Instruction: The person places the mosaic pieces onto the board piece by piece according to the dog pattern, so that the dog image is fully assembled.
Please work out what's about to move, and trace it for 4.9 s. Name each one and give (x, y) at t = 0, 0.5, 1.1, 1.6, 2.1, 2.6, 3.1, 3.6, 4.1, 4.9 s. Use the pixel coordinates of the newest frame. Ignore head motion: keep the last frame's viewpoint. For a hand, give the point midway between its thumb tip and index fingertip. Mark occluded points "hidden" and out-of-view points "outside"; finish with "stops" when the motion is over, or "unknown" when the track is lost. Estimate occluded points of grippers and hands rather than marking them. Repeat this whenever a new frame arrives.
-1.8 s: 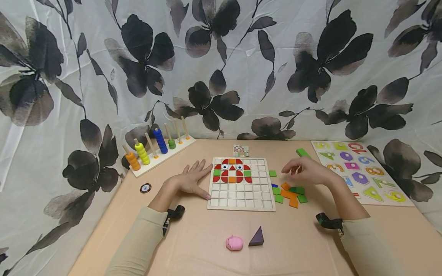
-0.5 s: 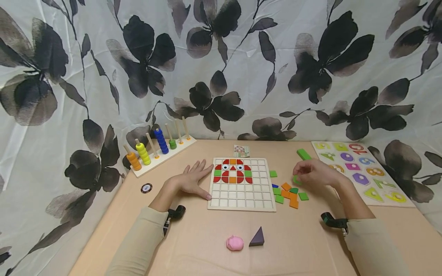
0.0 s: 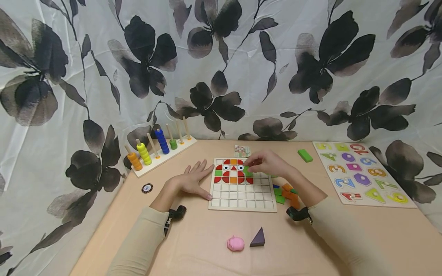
green square tile: (246, 168) (232, 186) stops
orange square tile: (287, 187) (287, 187) (287, 187) (287, 187) (287, 187) (288, 186) (282, 175) (254, 174) (243, 185) (242, 187)
right hand: (246, 170) (230, 187) (229, 188) (248, 176) (285, 182) (286, 188) (281, 174) (254, 174) (241, 184) (239, 187)

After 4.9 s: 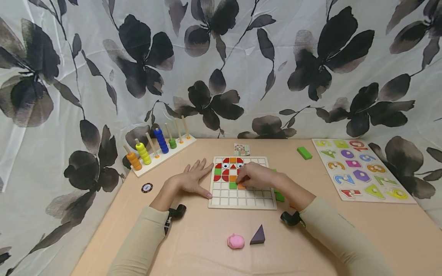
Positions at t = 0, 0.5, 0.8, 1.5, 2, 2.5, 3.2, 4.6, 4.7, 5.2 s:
dark green quarter-circle tile: (294, 190) (294, 190) (294, 190) (293, 188) (291, 187) (272, 173) (248, 185) stops
right hand: (238, 186) (246, 179) (272, 171) (291, 190) (291, 189) (270, 173) (245, 185) (270, 176) (274, 179) (274, 185)

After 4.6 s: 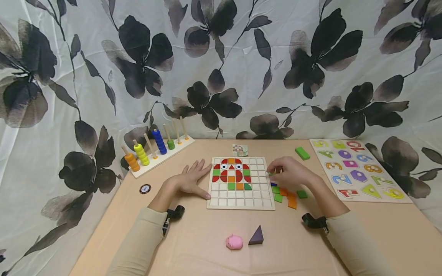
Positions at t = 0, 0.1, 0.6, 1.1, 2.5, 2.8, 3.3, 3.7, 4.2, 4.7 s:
dark green quarter-circle tile: (247, 186) (247, 186) (247, 186) (247, 186) (247, 186) (247, 186) (247, 186) (246, 185) (283, 179) hidden
blue semicircle tile: (274, 184) (274, 184) (273, 184) (271, 175) (270, 185) (276, 183) stops
right hand: (268, 177) (272, 179) (272, 186) (272, 177) (271, 186) (274, 184) (248, 186) (243, 189) (280, 184) (282, 191)

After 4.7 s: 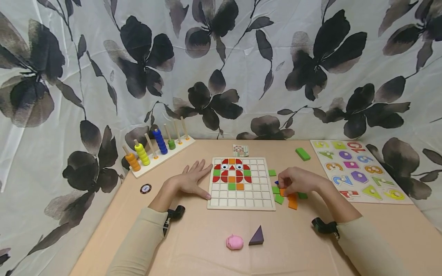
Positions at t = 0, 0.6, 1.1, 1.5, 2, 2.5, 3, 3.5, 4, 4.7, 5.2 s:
dark green quarter-circle tile: hidden hidden hidden hidden (288, 180) (282, 175) (256, 185) stops
blue semicircle tile: (277, 182) (277, 182) (277, 182) (277, 182) (277, 182) (277, 182) (277, 182) (277, 182) (277, 182) (273, 179) (264, 188)
orange square tile: (283, 192) (248, 185) stops
right hand: (282, 192) (247, 186) (247, 187) (263, 172) (286, 181) (281, 177) (255, 185) (254, 188) (276, 180) (272, 182) (263, 190)

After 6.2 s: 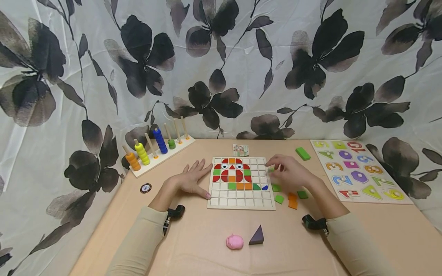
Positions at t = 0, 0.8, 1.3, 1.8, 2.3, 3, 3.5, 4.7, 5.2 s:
green square tile: (272, 172) (271, 170) (235, 195) stops
orange square tile: (293, 197) (293, 197) (293, 197) (293, 197) (293, 197) (291, 194) (283, 180) (240, 193) (240, 194)
right hand: (267, 172) (272, 170) (235, 196) (231, 196) (256, 186) (290, 196) (283, 180) (237, 195) (237, 194)

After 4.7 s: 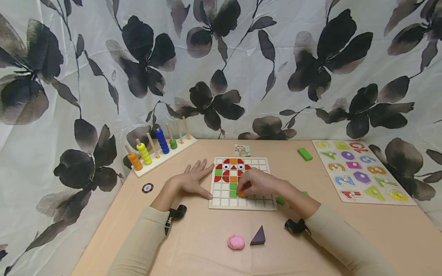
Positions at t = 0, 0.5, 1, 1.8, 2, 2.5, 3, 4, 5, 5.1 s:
orange square tile: (294, 205) (294, 205) (294, 205) (291, 193) (282, 184) (254, 185) (249, 193) stops
green square tile: (277, 188) (277, 188) (277, 188) (277, 188) (277, 188) (277, 188) (277, 188) (277, 188) (265, 184) (260, 187)
right hand: (238, 196) (239, 195) (272, 187) (289, 195) (282, 185) (254, 184) (247, 194) (274, 185) (265, 185) (261, 188)

